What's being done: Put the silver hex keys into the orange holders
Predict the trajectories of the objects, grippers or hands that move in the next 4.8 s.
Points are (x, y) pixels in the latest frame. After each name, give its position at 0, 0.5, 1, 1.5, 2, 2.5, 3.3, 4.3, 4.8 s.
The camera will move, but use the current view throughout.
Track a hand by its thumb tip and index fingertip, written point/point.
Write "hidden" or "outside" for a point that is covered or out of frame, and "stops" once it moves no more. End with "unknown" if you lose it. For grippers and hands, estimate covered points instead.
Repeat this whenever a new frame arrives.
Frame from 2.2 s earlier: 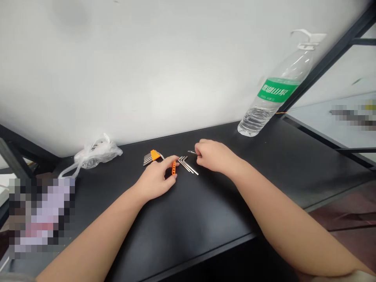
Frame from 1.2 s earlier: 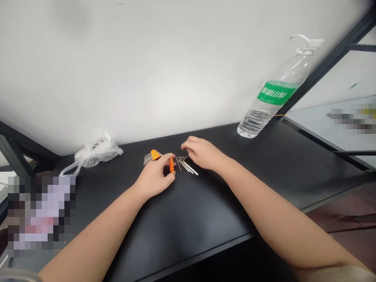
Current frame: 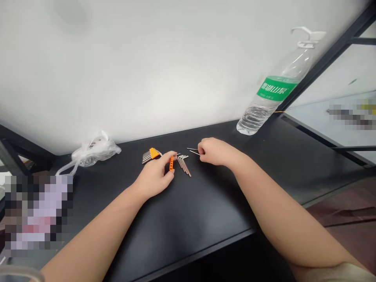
orange hex key holder: (172, 164) (174, 166) (176, 168) (174, 167) (174, 166) (172, 165) (174, 168) (177, 170) (174, 166)
tiny silver hex key: hidden hidden hidden hidden hidden hidden hidden (174, 155) (209, 156)
left hand: (172, 171)/(177, 157) (174, 173)/(181, 160) (174, 174)/(182, 162) (174, 174)/(179, 160) (174, 173)/(179, 158) (173, 172)/(177, 157) (174, 174)/(181, 161) (177, 177)/(185, 164) (177, 172)/(182, 159)
right hand: (204, 157)/(203, 157) (203, 161)/(202, 160) (200, 153)/(198, 153) (190, 151)/(183, 155) (180, 155)/(175, 159) (184, 158)/(175, 159) (186, 161)/(180, 160) (184, 154)/(174, 157) (208, 143)/(203, 142)

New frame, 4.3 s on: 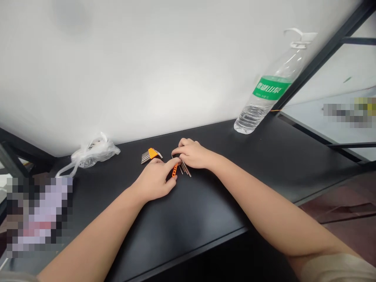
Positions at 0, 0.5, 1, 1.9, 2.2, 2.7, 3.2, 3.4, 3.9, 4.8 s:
orange hex key holder: (175, 170) (172, 166) (173, 165) (170, 164) (169, 163) (169, 161) (167, 160) (167, 160) (164, 160) (165, 158)
large silver hex key: (188, 170) (188, 170) (188, 170) (188, 170) (188, 170) (188, 170) (187, 171) (184, 157) (170, 155) (171, 164)
thin silver hex key: (188, 148) (188, 148) (190, 148) (176, 156) stops
tiny silver hex key: (172, 155) (189, 152) stops
left hand: (175, 177)/(182, 164) (175, 172)/(179, 159) (177, 172)/(178, 158) (174, 170)/(174, 156) (173, 170)/(173, 154) (172, 169)/(172, 154) (172, 167)/(170, 154) (173, 167)/(171, 155) (172, 165)/(168, 155) (167, 165)/(166, 150)
right hand: (182, 155)/(172, 157) (205, 143)/(200, 142) (198, 150)/(197, 151) (184, 149)/(174, 152) (213, 154)/(205, 153) (199, 153)/(195, 155) (194, 164)/(193, 162) (190, 158)/(191, 155) (184, 154)/(187, 151) unknown

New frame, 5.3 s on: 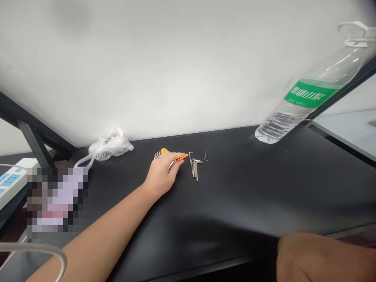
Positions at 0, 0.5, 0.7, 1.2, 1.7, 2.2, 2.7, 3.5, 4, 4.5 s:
orange hex key holder: (181, 157) (183, 160) (184, 160) (184, 161) (185, 162) (185, 162) (185, 162) (182, 165) (181, 163) (178, 162)
large silver hex key: (172, 164) (173, 165) (173, 165) (173, 166) (174, 165) (174, 166) (175, 166) (177, 167) (178, 155) hidden
silver hex key: (197, 170) (197, 170) (197, 170) (197, 170) (197, 169) (196, 168) (203, 164) (187, 163) (187, 156) (186, 155)
left hand: (180, 161)/(185, 156) (182, 163)/(183, 162) (183, 163)/(184, 162) (183, 164)/(183, 163) (184, 165)/(183, 164) (184, 164)/(184, 164) (184, 164)/(183, 164) (187, 165)/(186, 167) (184, 163)/(185, 164) (185, 167)/(179, 157)

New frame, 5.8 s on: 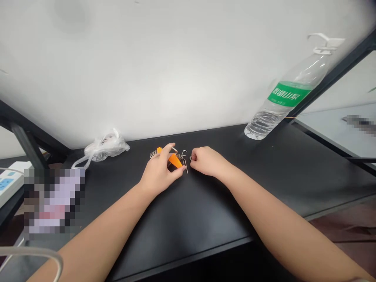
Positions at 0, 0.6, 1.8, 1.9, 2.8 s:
silver hex key: (191, 158) (184, 155) (179, 156) hidden hidden
left hand: (182, 168)/(176, 145) (181, 167)/(176, 152) (183, 170)/(178, 159) (183, 171)/(179, 161) (182, 166)/(181, 155)
right hand: (195, 164)/(195, 164) (187, 147)/(186, 144) (178, 154)/(174, 158) (177, 157)/(173, 159) (184, 165)/(174, 146)

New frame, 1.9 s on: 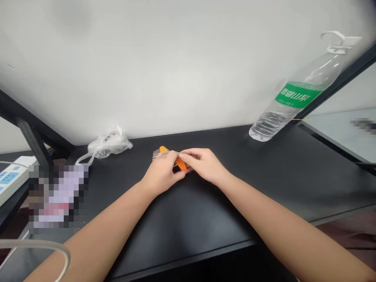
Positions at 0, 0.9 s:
right hand: (181, 156)/(176, 158) (187, 165)/(177, 146)

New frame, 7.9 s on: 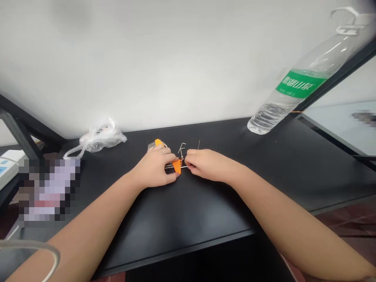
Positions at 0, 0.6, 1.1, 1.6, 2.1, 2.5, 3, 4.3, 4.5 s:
small silver hex key: (184, 167) (186, 165) (171, 168) hidden hidden hidden hidden hidden hidden
small silver hex key: (182, 154) (182, 154) (182, 155) (188, 158) (184, 166) (185, 166) (183, 164) (170, 166) (171, 166)
thin silver hex key: (181, 147) (181, 147) (181, 147) (181, 147) (181, 147) (181, 147) (181, 147) (183, 164) (183, 164)
left hand: (178, 172)/(177, 167) (180, 173)/(176, 167) (179, 173)/(174, 168) (179, 172)/(173, 167) (179, 171)/(173, 166) (179, 171)/(175, 166) (181, 171)/(178, 166) (177, 167)/(176, 158) (177, 166)/(176, 159)
right hand: (191, 167)/(193, 172) (193, 162)/(192, 162) (190, 157)/(182, 156) (197, 160)/(198, 162) (194, 166)/(194, 171) (193, 166)/(192, 171) (191, 161)/(187, 165) (194, 165)/(194, 169) (193, 165)/(193, 169)

